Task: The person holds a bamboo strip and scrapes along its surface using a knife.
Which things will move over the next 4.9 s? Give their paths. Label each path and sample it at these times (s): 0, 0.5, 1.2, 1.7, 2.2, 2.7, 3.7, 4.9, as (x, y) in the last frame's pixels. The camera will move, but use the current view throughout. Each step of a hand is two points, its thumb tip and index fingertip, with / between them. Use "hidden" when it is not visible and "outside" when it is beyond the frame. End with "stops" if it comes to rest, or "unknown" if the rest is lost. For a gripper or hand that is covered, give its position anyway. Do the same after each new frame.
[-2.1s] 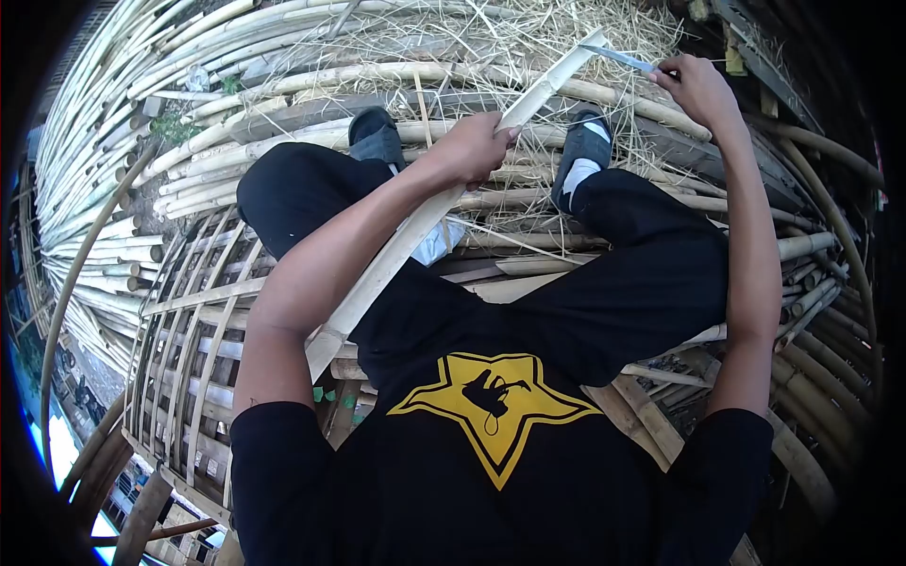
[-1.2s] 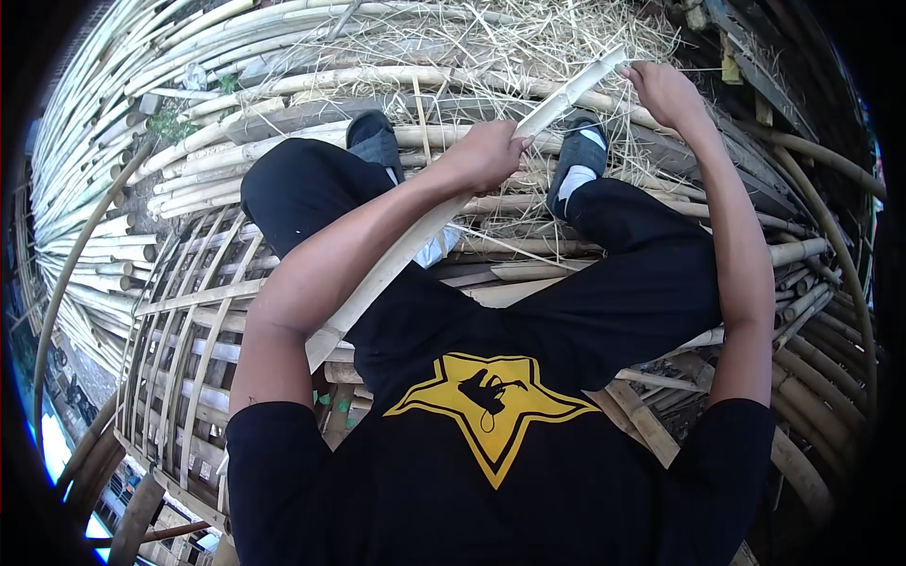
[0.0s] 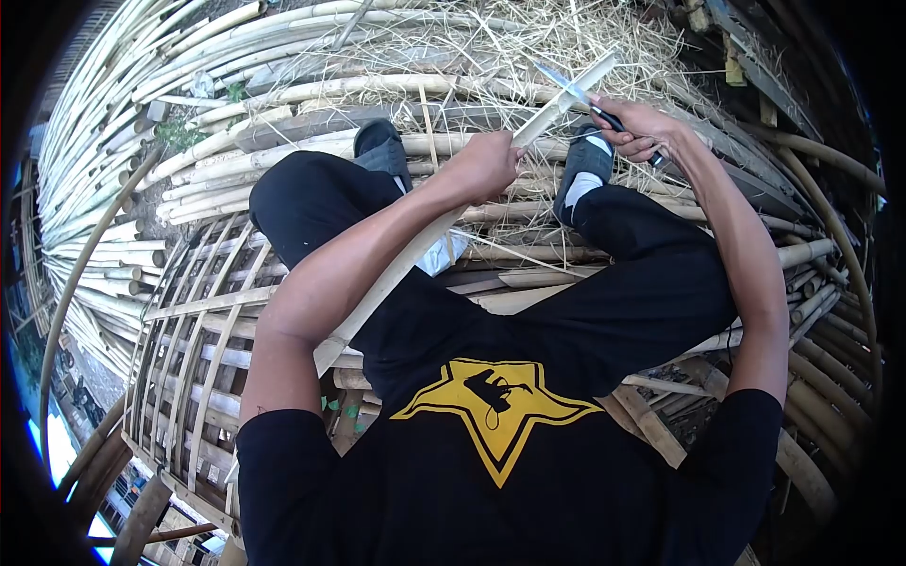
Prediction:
black-handled knife: (596, 109) (591, 91) (600, 101) (582, 89) (593, 105) (597, 100) (565, 92) (577, 101)
right hand: (591, 95)/(608, 126) (581, 65)/(602, 110) (587, 80)/(613, 110) (574, 80)/(599, 105) (581, 81)/(606, 113) (585, 76)/(611, 106) (559, 90)/(589, 117) (566, 79)/(583, 111)

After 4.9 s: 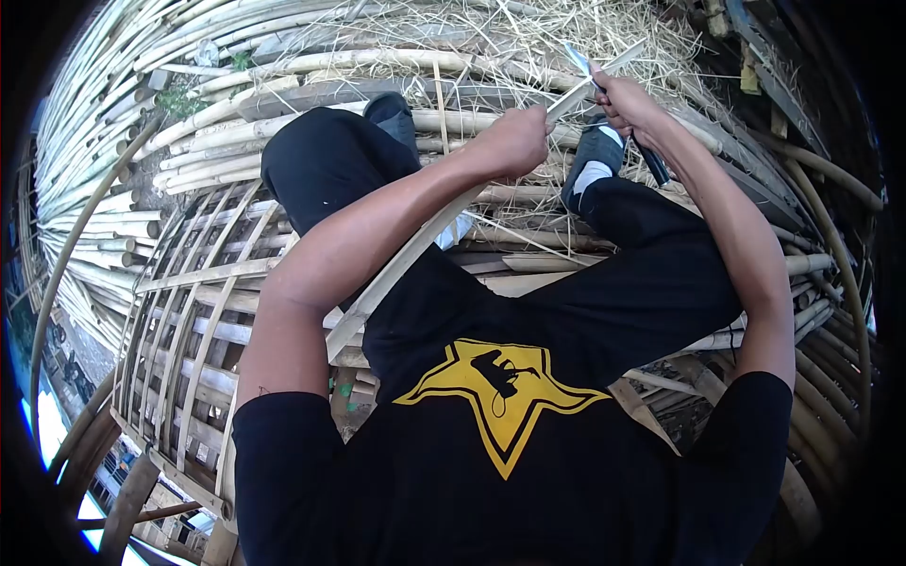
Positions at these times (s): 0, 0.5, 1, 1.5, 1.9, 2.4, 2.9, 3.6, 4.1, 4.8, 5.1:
long pale bamboo strip: (437, 225) (439, 229) (454, 216) (454, 216) (453, 216) (457, 217) (456, 216) (451, 225) (447, 236) (438, 246) (452, 234)
black-handled knife: (600, 89) (630, 34) (709, 102) (688, 115) (628, 69) (649, 60) (602, 80) (587, 93) (589, 100) (708, 122) (610, 84)
left hand: (546, 132)/(535, 128) (546, 138)/(530, 143) (559, 131)/(541, 145) (562, 128)/(548, 144) (563, 120)/(549, 138) (566, 124)/(551, 144) (561, 112)/(551, 134) (552, 124)/(538, 140) (552, 134)/(536, 152) (538, 150)/(521, 166) (549, 142)/(534, 159)
right hand: (591, 66)/(605, 100) (627, 26)/(647, 71) (689, 99)/(703, 110) (678, 112)/(685, 122) (624, 70)/(629, 87) (647, 58)/(662, 84) (607, 85)/(611, 81) (595, 98)/(601, 115) (602, 101)/(607, 111) (700, 116)/(708, 135) (616, 83)/(631, 102)

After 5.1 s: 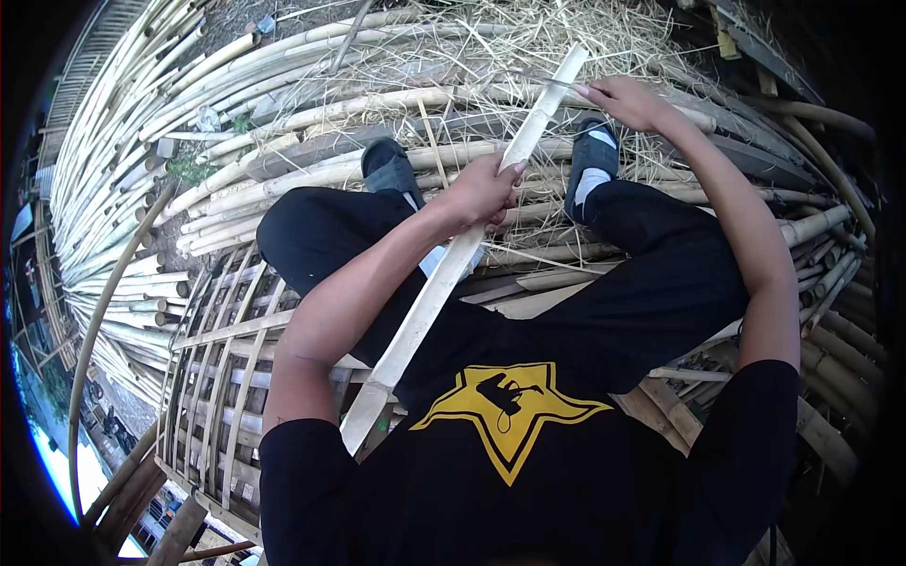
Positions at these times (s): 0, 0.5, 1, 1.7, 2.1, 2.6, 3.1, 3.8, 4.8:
long pale bamboo strip: (450, 269) (441, 280) (453, 270) (459, 260) (437, 258) (435, 261) (437, 277) (437, 261) (441, 252)
black-handled knife: (580, 89) (627, 98) (602, 54) (603, 55) (570, 91) (562, 115) (594, 91) (569, 90) (687, 91)
left hand: (526, 164)/(516, 183) (525, 188)/(514, 203) (539, 166)/(527, 187) (563, 162)/(540, 167) (520, 157)/(501, 155) (513, 153)/(504, 163) (517, 166)/(508, 182) (517, 159)/(516, 170) (525, 171)/(514, 180)
right hand: (584, 88)/(606, 102) (630, 95)/(646, 105) (599, 54)/(612, 84) (578, 54)/(593, 71) (578, 95)/(593, 103) (570, 120)/(583, 125) (599, 91)/(611, 100) (575, 92)/(596, 108) (688, 91)/(698, 107)

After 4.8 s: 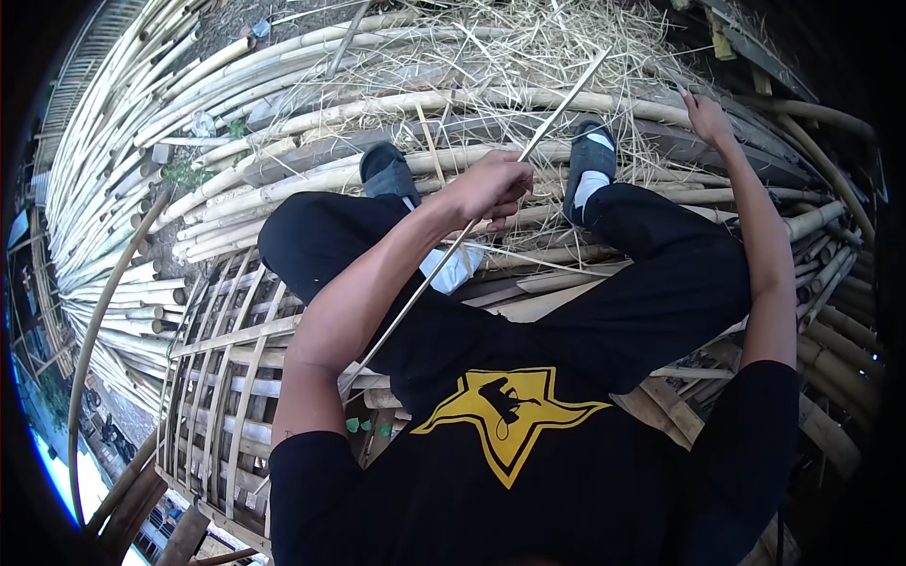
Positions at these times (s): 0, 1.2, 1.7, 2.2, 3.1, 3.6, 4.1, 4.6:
long pale bamboo strip: (446, 258) (448, 252) (466, 253) (466, 253) (450, 249) (435, 257) (430, 265) (430, 264)
black-handled knife: (684, 93) (680, 97) (652, 50) (655, 52) (612, 109) (589, 125) (668, 105) (582, 119)
left hand: (529, 175)/(518, 185) (532, 174)/(525, 184) (582, 193)/(552, 185) (575, 174)/(558, 189) (556, 152)/(546, 178) (531, 160)/(519, 181) (524, 174)/(512, 196) (517, 173)/(503, 183)
right hand: (685, 93)/(695, 108) (673, 95)/(686, 114) (628, 43)/(648, 67) (631, 49)/(646, 68) (620, 115)/(633, 130) (600, 129)/(609, 141) (666, 104)/(679, 123) (587, 120)/(613, 132)

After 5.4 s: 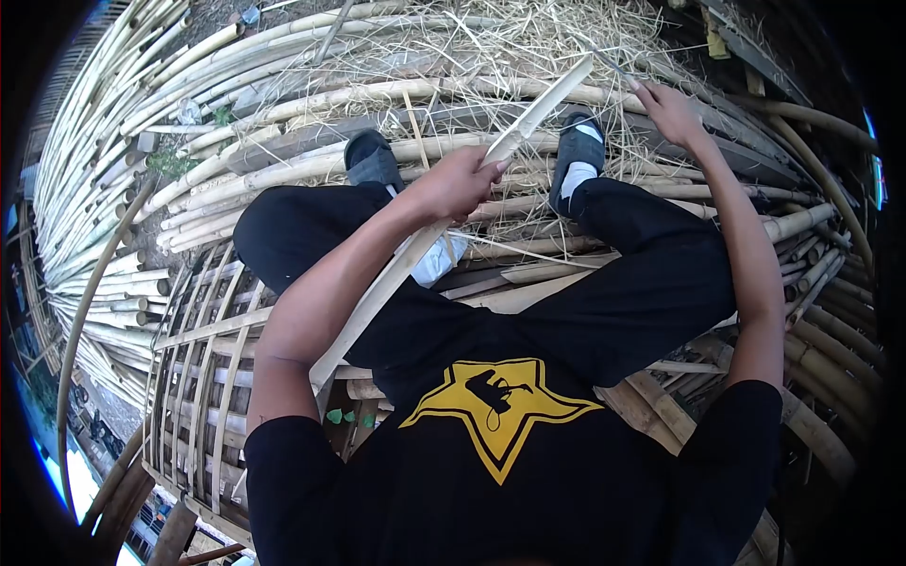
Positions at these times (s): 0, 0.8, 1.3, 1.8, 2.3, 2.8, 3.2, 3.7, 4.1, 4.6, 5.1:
long pale bamboo strip: (409, 255) (415, 266) (417, 260) (415, 255) (420, 258) (420, 260) (420, 253) (419, 257) (421, 255) (408, 249) (436, 231)
black-handled knife: (630, 81) (616, 90) (642, 70) (557, 118) (556, 128) (585, 103) (648, 82) (554, 99) (563, 85) (704, 94) (659, 76)
left hand: (506, 164)/(492, 183) (521, 161)/(508, 183) (518, 153)/(503, 176) (517, 142)/(503, 166) (521, 146)/(504, 169) (520, 133)/(511, 158) (519, 132)/(506, 154) (512, 120)/(501, 142) (514, 120)/(503, 142) (504, 110)/(498, 133) (506, 98)/(503, 124)
right hand: (633, 84)/(649, 104) (622, 93)/(636, 106) (647, 74)/(659, 94) (564, 122)/(584, 139) (562, 133)/(578, 151) (589, 105)/(603, 116) (645, 84)/(658, 106) (557, 100)/(572, 115) (566, 88)/(587, 101) (699, 91)/(710, 107) (657, 84)/(668, 88)

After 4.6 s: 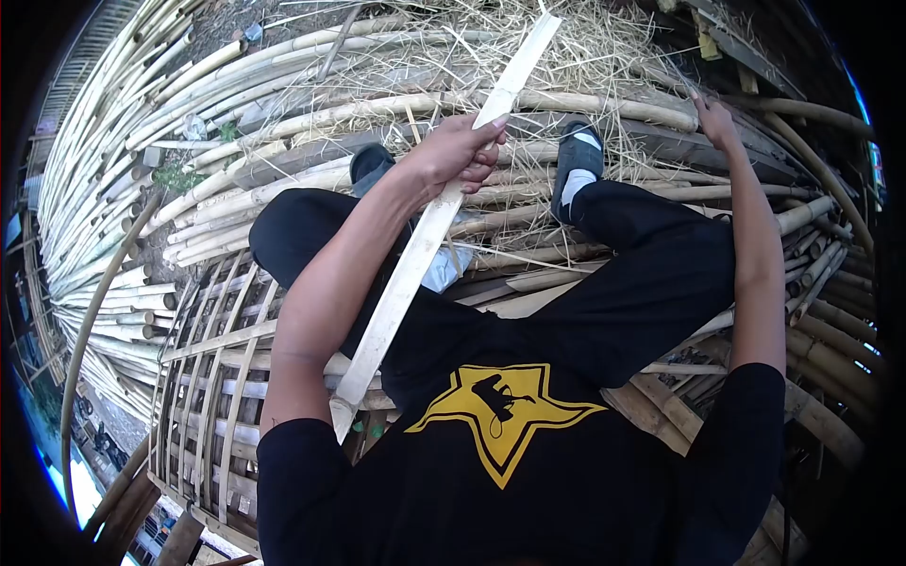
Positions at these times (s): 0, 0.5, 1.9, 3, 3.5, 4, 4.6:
long pale bamboo strip: (416, 255) (443, 236) (420, 255) (422, 259) (419, 260) (418, 264) (414, 273)
black-handled knife: (697, 95) (652, 80) (483, 160) (486, 156) (486, 160) (492, 175) (490, 169)
left hand: (504, 119)/(499, 141) (506, 107)/(503, 132) (481, 96)/(496, 119) (489, 85)/(500, 119) (476, 87)/(497, 118) (479, 87)/(501, 121) (468, 81)/(493, 113)
right hand: (691, 92)/(703, 107) (651, 88)/(662, 91) (607, 126)/(615, 119) (578, 179)/(584, 184) (575, 314)/(602, 335) (572, 185)/(574, 164) (505, 207)/(500, 200)

